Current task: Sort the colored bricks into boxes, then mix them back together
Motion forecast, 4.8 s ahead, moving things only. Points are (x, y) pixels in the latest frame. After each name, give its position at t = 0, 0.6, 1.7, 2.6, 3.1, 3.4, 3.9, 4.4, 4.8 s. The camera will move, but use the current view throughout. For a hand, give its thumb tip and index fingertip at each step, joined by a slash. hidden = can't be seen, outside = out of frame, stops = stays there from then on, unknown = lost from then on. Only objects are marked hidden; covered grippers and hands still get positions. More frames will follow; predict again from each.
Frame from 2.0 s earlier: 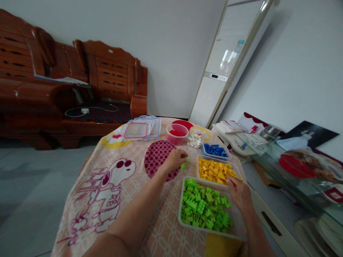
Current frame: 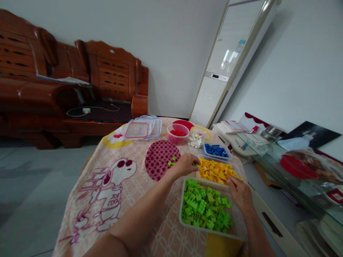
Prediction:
green brick: (196, 164) (207, 176) hidden hidden hidden hidden hidden hidden hidden
small green brick: (175, 158) (175, 158) (175, 158) (175, 158) (175, 158) (175, 157) (193, 161) (219, 197) hidden
left hand: (196, 169)/(200, 166) (206, 178)/(210, 175) (188, 166)/(191, 167) (215, 190)/(220, 190) (177, 157)/(178, 156) (174, 158)/(177, 157) (194, 162)/(196, 161) (218, 200)/(222, 197) (193, 168)/(197, 165)

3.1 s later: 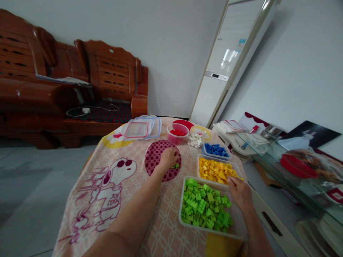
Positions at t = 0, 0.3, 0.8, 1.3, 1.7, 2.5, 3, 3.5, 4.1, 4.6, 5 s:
small green brick: (175, 157) (175, 157) (193, 161) (219, 197) hidden hidden hidden hidden hidden hidden hidden
green brick: (177, 166) (177, 166) (177, 166) (177, 166) (178, 164) (179, 162) (194, 161) (211, 177) hidden hidden hidden
thin green brick: hidden hidden hidden hidden hidden hidden hidden (177, 163) (179, 161) (185, 159) (200, 168)
left hand: (176, 157)/(178, 156) (174, 157)/(177, 157) (194, 162)/(196, 161) (218, 200)/(222, 197) (193, 167)/(197, 165) (180, 162)/(180, 161) (194, 164)/(196, 162) (208, 181)/(212, 181) (178, 162)/(180, 161) (183, 161)/(187, 160) (197, 170)/(202, 169)

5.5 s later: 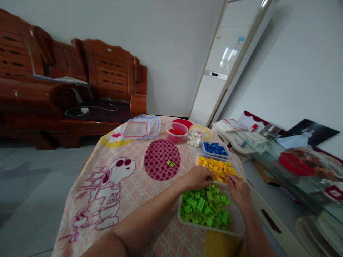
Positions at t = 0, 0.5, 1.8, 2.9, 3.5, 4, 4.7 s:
small green brick: (169, 162) hidden (193, 168) hidden hidden hidden hidden
small green brick: (173, 165) (173, 165) (173, 165) (173, 165) (183, 161) (205, 176) hidden
left hand: (210, 184)/(212, 182) (177, 157)/(181, 156) (190, 169)/(194, 168) (173, 163)/(174, 163) (181, 163)/(185, 162) (202, 178)/(206, 176) (189, 156)/(191, 155)

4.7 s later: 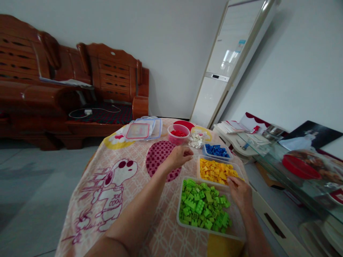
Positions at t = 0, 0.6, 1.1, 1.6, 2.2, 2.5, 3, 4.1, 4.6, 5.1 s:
clear box of green bricks: (209, 208) (197, 207) (191, 206) (186, 206) stops
small pink-rimmed lid: (138, 131) (138, 131) (138, 131) (138, 131) (138, 131) (137, 132) (128, 132) (218, 147) (216, 151) (216, 151)
left hand: (191, 157)/(193, 157) (157, 142)/(158, 143) (159, 145)/(159, 146) (155, 145)/(155, 145) (142, 138)/(143, 138) (140, 142)/(141, 140) (133, 143)/(135, 143) (205, 148)/(213, 142) (194, 149)/(203, 143) (161, 144)/(164, 138)
right hand: (229, 179)/(227, 179) (222, 177)/(219, 178) (216, 177)/(213, 177) (212, 177)/(209, 178) (212, 177)/(209, 178) (212, 177)/(209, 178) stops

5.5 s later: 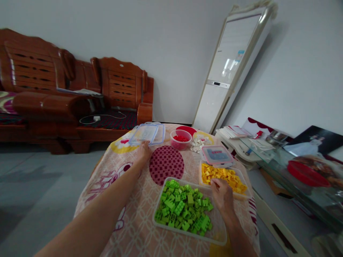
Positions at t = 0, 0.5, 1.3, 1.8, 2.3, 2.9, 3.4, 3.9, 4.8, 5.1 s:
large blue-rimmed lid with Chinese writing: (145, 133) (142, 138) (128, 136) (150, 162) (179, 207) (177, 211) (178, 213) (179, 214) (182, 215) (182, 214)
left hand: (147, 148)/(150, 142) (146, 149)/(144, 149) (134, 135)/(133, 136) (104, 127)/(108, 140) (164, 170)/(159, 180) (161, 170)/(160, 178) (163, 171)/(157, 179) (164, 172)/(158, 180) (176, 178)/(178, 178) (177, 179)/(180, 179)
right hand: (213, 182)/(210, 184) (213, 181)/(210, 183) (234, 214)/(233, 207) (242, 219)/(243, 206) unknown

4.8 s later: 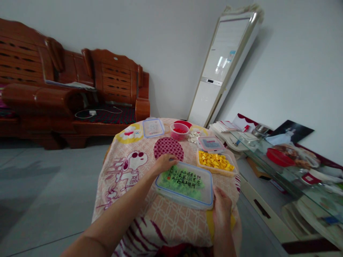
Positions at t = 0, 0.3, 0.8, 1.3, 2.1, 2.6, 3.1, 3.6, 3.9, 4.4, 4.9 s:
left hand: (177, 161)/(179, 162) (179, 161)/(181, 163) (166, 162)/(167, 160) (166, 165)/(167, 162) (167, 169)/(168, 163) (167, 168)/(169, 162) (178, 168)/(180, 164) (187, 168)/(188, 168) (189, 169)/(190, 169) stops
right hand: (214, 187)/(210, 187) (213, 186)/(212, 183) (210, 185)/(213, 179) (211, 185)/(214, 181) (209, 184)/(214, 180) (210, 184)/(214, 179) (210, 184)/(211, 177) (186, 204)/(189, 184) (184, 203)/(186, 185) (185, 201)/(185, 185) (182, 201)/(186, 185)

